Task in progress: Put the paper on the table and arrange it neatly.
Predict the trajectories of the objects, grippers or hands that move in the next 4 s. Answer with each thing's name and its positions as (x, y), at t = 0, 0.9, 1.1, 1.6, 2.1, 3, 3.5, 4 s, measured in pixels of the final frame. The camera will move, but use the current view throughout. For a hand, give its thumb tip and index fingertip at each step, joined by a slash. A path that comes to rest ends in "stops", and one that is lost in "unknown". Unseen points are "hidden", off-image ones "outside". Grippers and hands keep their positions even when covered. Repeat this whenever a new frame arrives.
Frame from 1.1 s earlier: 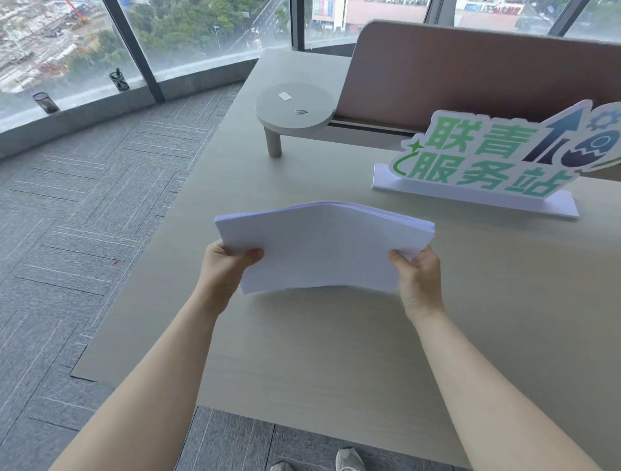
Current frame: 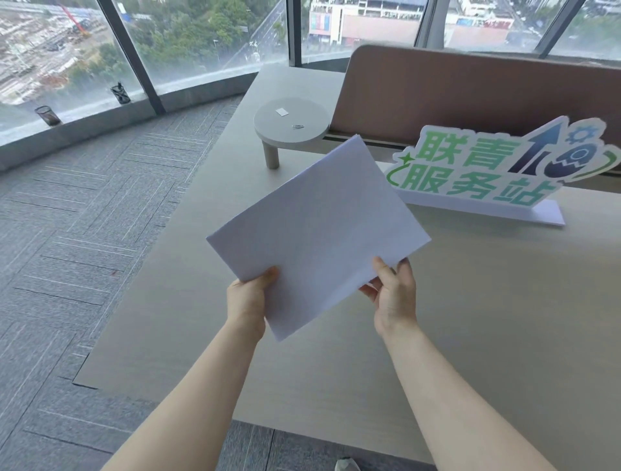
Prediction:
stack of white paper: (318, 236) (312, 238) (318, 245) (322, 255) (310, 240) (234, 244) (222, 251) (225, 253)
left hand: (281, 273)/(274, 268) (279, 262)/(274, 248) (279, 272)/(279, 267) (281, 287)/(284, 284) (268, 287)/(273, 287) (190, 268)/(189, 273) (178, 268)/(170, 276) (183, 267)/(168, 266)
right hand: (373, 259)/(379, 246) (355, 256)/(359, 232) (357, 270)/(355, 251) (356, 291)/(355, 273) (358, 292)/(368, 305) (272, 279)/(276, 286) (259, 279)/(260, 283) (262, 282)/(265, 290)

